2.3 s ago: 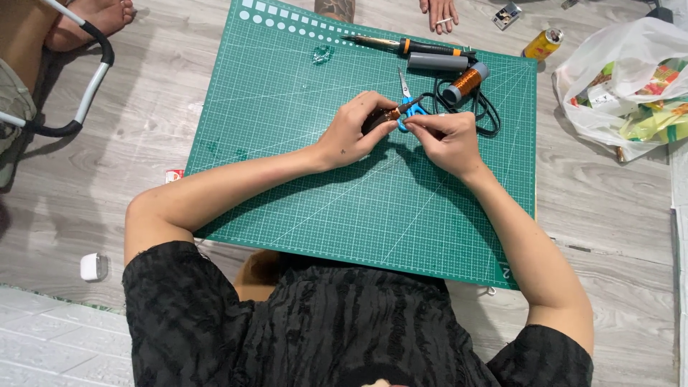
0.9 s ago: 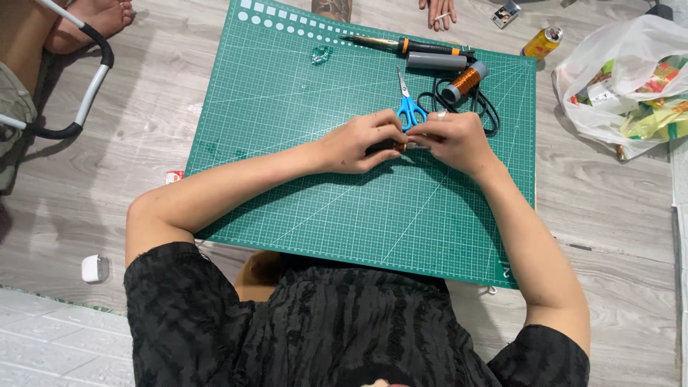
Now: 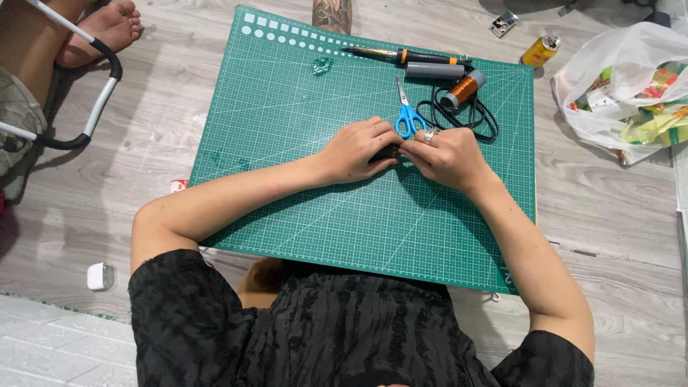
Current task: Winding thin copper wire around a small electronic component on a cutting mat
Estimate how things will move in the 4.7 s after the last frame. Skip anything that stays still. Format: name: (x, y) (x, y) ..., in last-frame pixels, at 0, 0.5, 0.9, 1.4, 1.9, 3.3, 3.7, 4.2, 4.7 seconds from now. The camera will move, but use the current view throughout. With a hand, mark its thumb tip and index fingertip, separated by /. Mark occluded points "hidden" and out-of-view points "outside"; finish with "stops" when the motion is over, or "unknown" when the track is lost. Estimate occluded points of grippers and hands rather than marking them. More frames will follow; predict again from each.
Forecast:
small motor rotor with copper windings: (388, 152) (383, 133) (384, 135) (390, 157) (388, 165) (382, 136) (381, 134) (388, 158) (386, 163)
left hand: (396, 159)/(397, 142) (394, 140)/(390, 128) (398, 141)/(395, 128) (398, 162)/(397, 153) (400, 167)/(400, 160) (396, 141)/(393, 132) (397, 137)/(394, 127) (400, 164)/(399, 158) (401, 170)/(397, 157)
right hand: (407, 145)/(410, 147) (407, 140)/(402, 143) (411, 141)/(400, 147) (417, 143)/(395, 142) (418, 141)/(400, 143) (416, 138)/(401, 138) (415, 137)/(404, 138) (410, 141)/(409, 143) (410, 142)/(416, 145)

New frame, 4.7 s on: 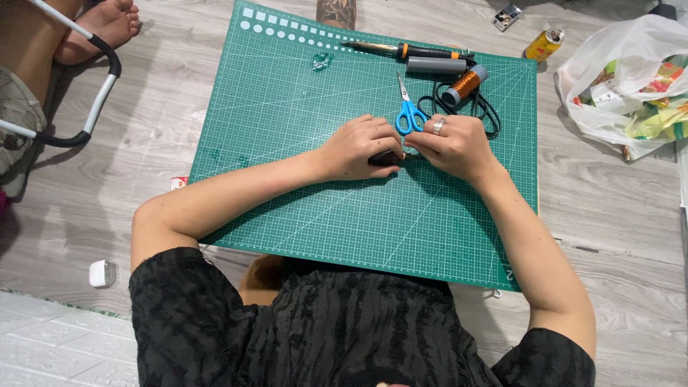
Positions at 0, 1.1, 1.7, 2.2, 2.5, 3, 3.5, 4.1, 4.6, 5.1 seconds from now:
small motor rotor with copper windings: (386, 158) (386, 144) (379, 127) (379, 131) (382, 138) (384, 162) (383, 154) (384, 150) stops
left hand: (401, 165)/(397, 152) (396, 149)/(398, 138) (391, 129)/(393, 125) (390, 132)/(393, 125) (391, 139)/(397, 132) (396, 167)/(395, 152) (399, 157)/(390, 147) (397, 163)/(398, 140) stops
right hand: (410, 136)/(416, 140) (403, 137)/(410, 141) (412, 133)/(397, 132) (409, 136)/(400, 140) (408, 138)/(404, 140) (404, 144)/(409, 144) (402, 140)/(430, 142) (403, 139)/(438, 141) (405, 137)/(432, 140) (410, 135)/(429, 137)

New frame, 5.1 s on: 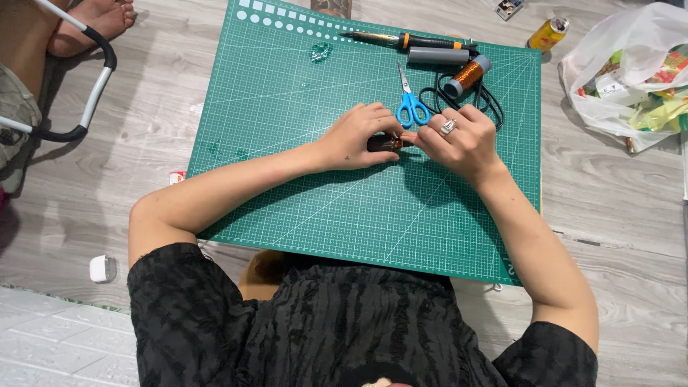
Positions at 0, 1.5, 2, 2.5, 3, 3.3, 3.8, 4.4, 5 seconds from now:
small motor rotor with copper windings: (384, 143) (385, 134) (383, 137) (381, 127) (385, 155) stops
left hand: (399, 157)/(398, 136) (398, 140)/(392, 130) (397, 138)/(391, 134) (400, 134)/(396, 122) (405, 165)/(405, 152) (404, 162)/(408, 153) (403, 164)/(403, 147) (399, 165)/(406, 144) (397, 170)/(399, 152)
right hand: (411, 132)/(430, 133) (416, 135)/(416, 134) (413, 144)/(415, 144) (405, 137)/(398, 138) (411, 141)/(415, 142) (412, 139)/(432, 138) (406, 141)/(433, 141) (406, 146)/(434, 149) (403, 143)/(424, 146)

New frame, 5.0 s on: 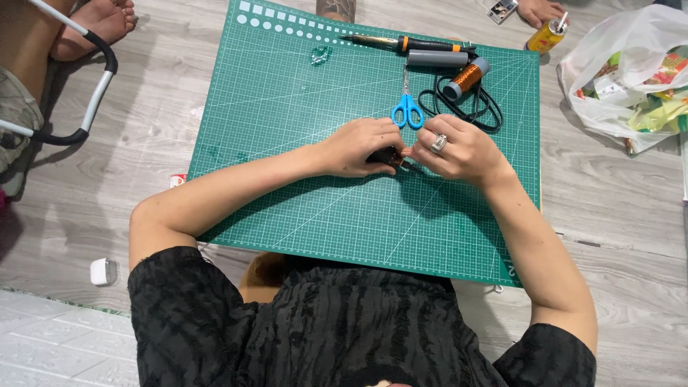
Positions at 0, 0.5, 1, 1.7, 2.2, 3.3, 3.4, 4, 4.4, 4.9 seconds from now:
small motor rotor with copper windings: (387, 156) (385, 144) (377, 115) (384, 145) (387, 151) (387, 145) (387, 143) (387, 147) (385, 150) (384, 155)
left hand: (397, 171)/(399, 153) (405, 152)/(397, 142) (392, 119)/(385, 117) (401, 148)/(401, 145) (406, 157)/(399, 149) (400, 151)/(396, 140) (402, 148)/(402, 131) (399, 153)/(395, 143) (402, 157)/(397, 152) (401, 166)/(394, 164)
right hand: (403, 144)/(424, 147) (410, 139)/(428, 143) (408, 127)/(408, 135) (409, 133)/(413, 133) (410, 130)/(421, 134) (408, 132)/(417, 139) (409, 132)/(418, 138) (403, 135)/(411, 144) (400, 142)/(415, 142) (410, 136)/(414, 143)

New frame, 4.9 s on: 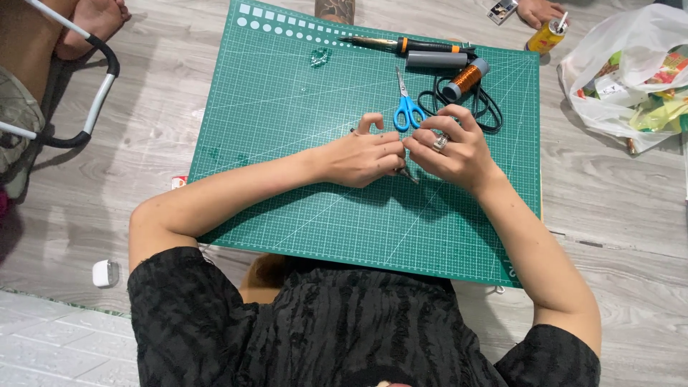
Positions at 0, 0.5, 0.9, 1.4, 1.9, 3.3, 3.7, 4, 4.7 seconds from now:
small motor rotor with copper windings: (384, 157) (383, 173) (388, 176) (389, 176) (390, 173) (382, 163) (382, 166) (380, 172) (387, 176)
left hand: (400, 167)/(393, 165) (391, 208)/(388, 207) (386, 216)/(383, 213) (386, 218)/(381, 216) (390, 212)/(385, 211) (394, 198)/(393, 193) (390, 205)/(391, 201) (384, 211)/(383, 208) (384, 217)/(381, 215)
right hand: (409, 137)/(414, 144) (394, 140)/(390, 149) (395, 140)/(390, 147) (406, 118)/(409, 106) (430, 121)/(423, 115) (490, 85)/(495, 89) (495, 96)/(417, 84) (387, 156)/(380, 155) (452, 92)/(437, 97)

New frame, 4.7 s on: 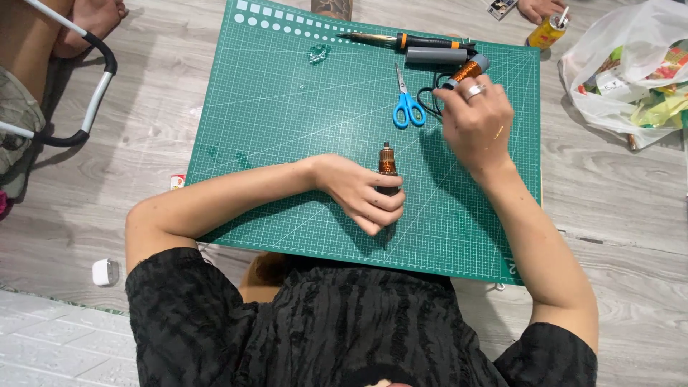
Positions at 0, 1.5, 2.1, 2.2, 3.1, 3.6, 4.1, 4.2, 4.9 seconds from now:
small motor rotor with copper windings: (387, 174) (375, 147) (384, 156) (387, 162) (388, 160) (358, 141) (339, 121) (340, 123) (358, 121)
left hand: (384, 215)/(381, 213) (397, 171)/(395, 168) (401, 190)/(393, 189) (399, 203)/(391, 202) (390, 190)/(393, 201) (371, 167)/(379, 165) (354, 142)/(353, 140) (355, 140)/(355, 140) (386, 135)/(384, 132)
right hand: (452, 88)/(437, 94) (454, 101)/(467, 82) (398, 141)/(391, 137) (398, 142)/(387, 142) (479, 85)/(473, 74) (604, 41)/(615, 18) (604, 62)/(606, 53) (598, 65)/(593, 59) (399, 145)/(391, 129)

